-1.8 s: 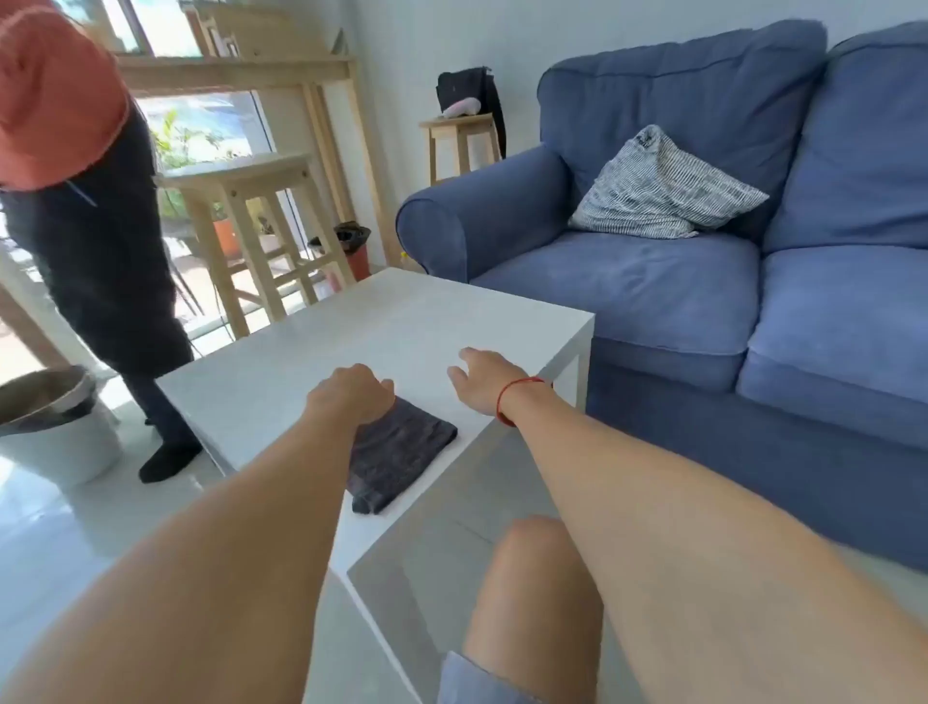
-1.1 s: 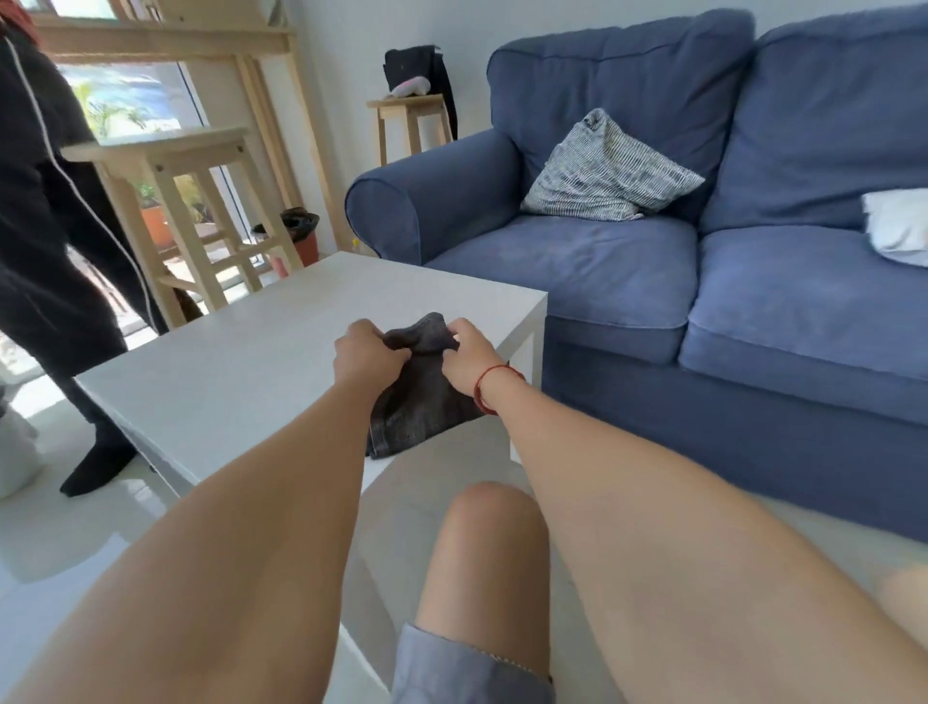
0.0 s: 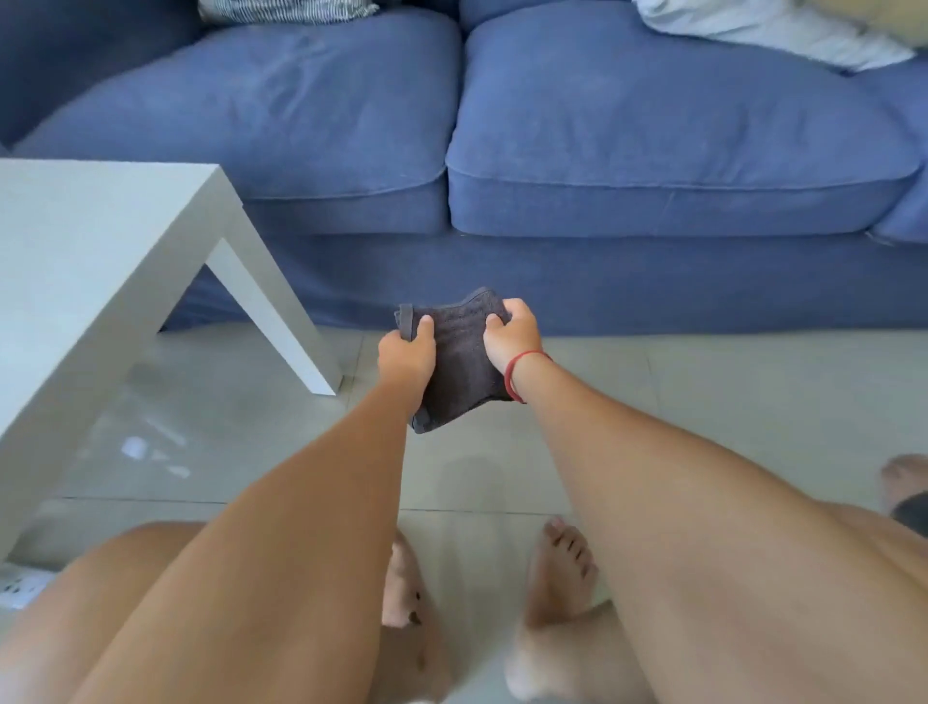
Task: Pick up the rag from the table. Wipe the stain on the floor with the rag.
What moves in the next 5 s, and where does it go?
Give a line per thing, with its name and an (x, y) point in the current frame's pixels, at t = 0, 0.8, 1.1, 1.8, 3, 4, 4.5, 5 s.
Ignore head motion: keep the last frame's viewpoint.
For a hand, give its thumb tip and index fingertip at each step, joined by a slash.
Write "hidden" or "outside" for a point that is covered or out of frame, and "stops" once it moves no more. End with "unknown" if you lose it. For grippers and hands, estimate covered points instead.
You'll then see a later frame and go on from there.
dark gray folded rag: (458, 359) (480, 431) (485, 432) (471, 435) (492, 406) (449, 394) (490, 395) (427, 398)
left hand: (425, 317)/(427, 336) (423, 402)/(391, 387) (418, 399)/(388, 382) (408, 401)/(384, 384) (395, 409)/(362, 395) (382, 411)/(360, 395) (376, 404)/(344, 395) (374, 406)/(354, 393)
right hand: (496, 318)/(490, 314) (459, 422)/(476, 396) (461, 425)/(469, 402) (448, 433)/(453, 413) (467, 394)/(475, 375) (422, 389)/(430, 368) (466, 392)/(467, 375) (399, 403)/(397, 384)

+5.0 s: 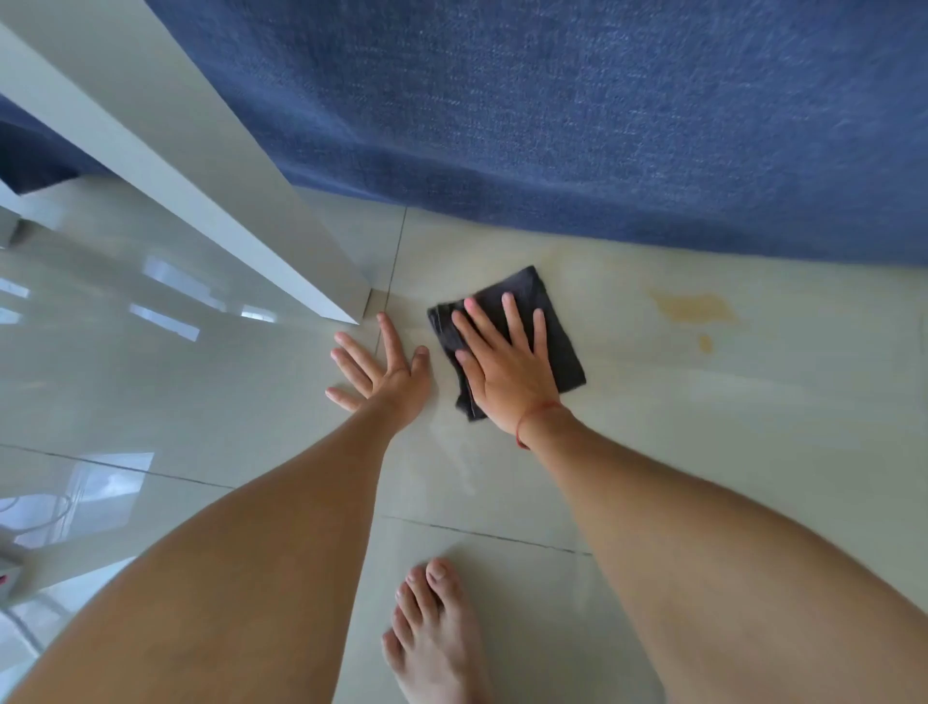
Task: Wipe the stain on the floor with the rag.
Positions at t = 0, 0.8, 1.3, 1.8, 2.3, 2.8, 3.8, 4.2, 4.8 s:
dark gray folded rag: (506, 343) (517, 347) (623, 343) (548, 336) (582, 308) (584, 372) (714, 393) (703, 333) (704, 381)
left hand: (418, 348)/(386, 318) (416, 350)/(385, 318) (453, 344)/(427, 303) (454, 343)/(427, 304) (453, 343)/(430, 305) (461, 342)/(431, 294) (570, 323)/(542, 282) stops
right hand: (462, 354)/(458, 316) (476, 356)/(474, 318) (589, 331)/(597, 294) (507, 345)/(502, 309) (537, 297)/(546, 261) (555, 383)/(546, 350) (684, 390)/(680, 353) (667, 314)/(685, 280) (674, 383)/(672, 347)

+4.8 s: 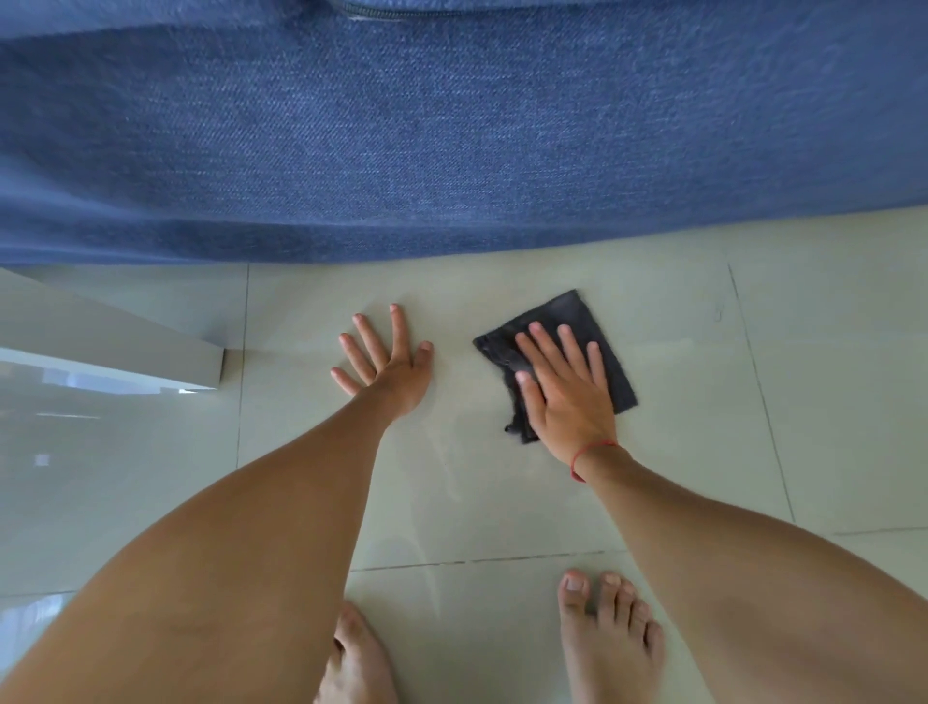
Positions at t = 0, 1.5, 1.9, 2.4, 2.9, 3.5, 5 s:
dark gray folded rag: (555, 366) (472, 316) (485, 372) (415, 334) (475, 357) (335, 407) (459, 345)
left hand: (423, 342)/(397, 308) (355, 369)/(328, 335) (298, 405)/(272, 373) (291, 410)/(265, 376) (238, 428)/(205, 405) (239, 430)/(206, 405) (331, 402)/(308, 364)
right hand: (527, 374)/(524, 340) (428, 315)/(437, 278) (456, 389)/(450, 356) (368, 343)/(378, 304) (445, 368)/(444, 332) (297, 439)/(297, 403) (419, 341)/(433, 305)

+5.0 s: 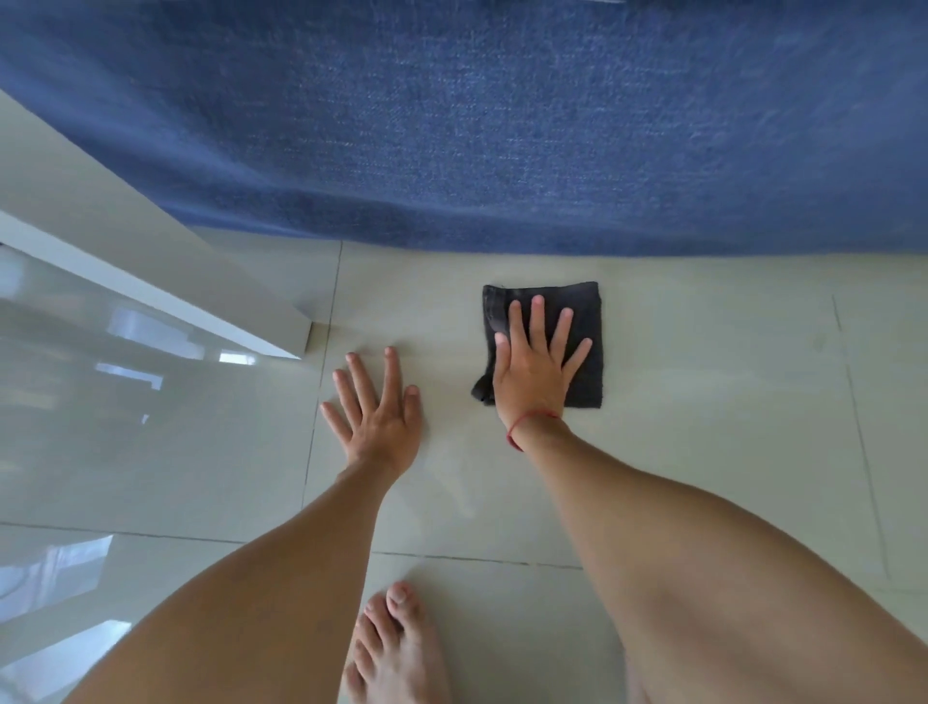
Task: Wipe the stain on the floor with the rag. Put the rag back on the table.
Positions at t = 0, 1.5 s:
dark gray folded rag: (541, 345) (507, 29)
right hand: (503, 337)/(518, 303) outside

